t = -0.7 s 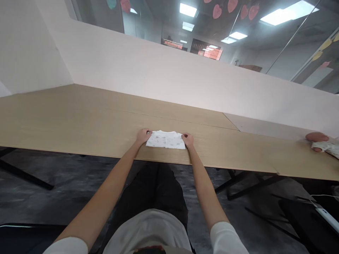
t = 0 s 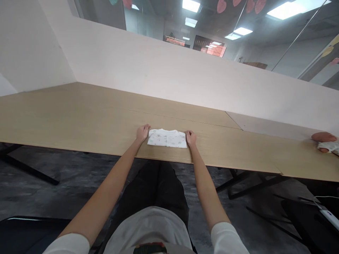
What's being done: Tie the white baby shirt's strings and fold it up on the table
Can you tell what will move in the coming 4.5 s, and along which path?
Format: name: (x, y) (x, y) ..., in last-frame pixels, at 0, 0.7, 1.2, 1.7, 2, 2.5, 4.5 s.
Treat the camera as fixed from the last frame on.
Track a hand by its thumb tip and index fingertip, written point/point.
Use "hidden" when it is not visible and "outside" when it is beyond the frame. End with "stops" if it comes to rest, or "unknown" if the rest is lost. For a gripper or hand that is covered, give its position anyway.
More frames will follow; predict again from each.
left hand: (147, 125)/(151, 128) (154, 131)/(154, 131) stops
right hand: (188, 132)/(185, 133) (183, 134)/(183, 134) (183, 134)/(184, 134) (183, 134)/(184, 134) (183, 134)/(184, 134) (183, 134)/(184, 134) (196, 134)/(196, 132)

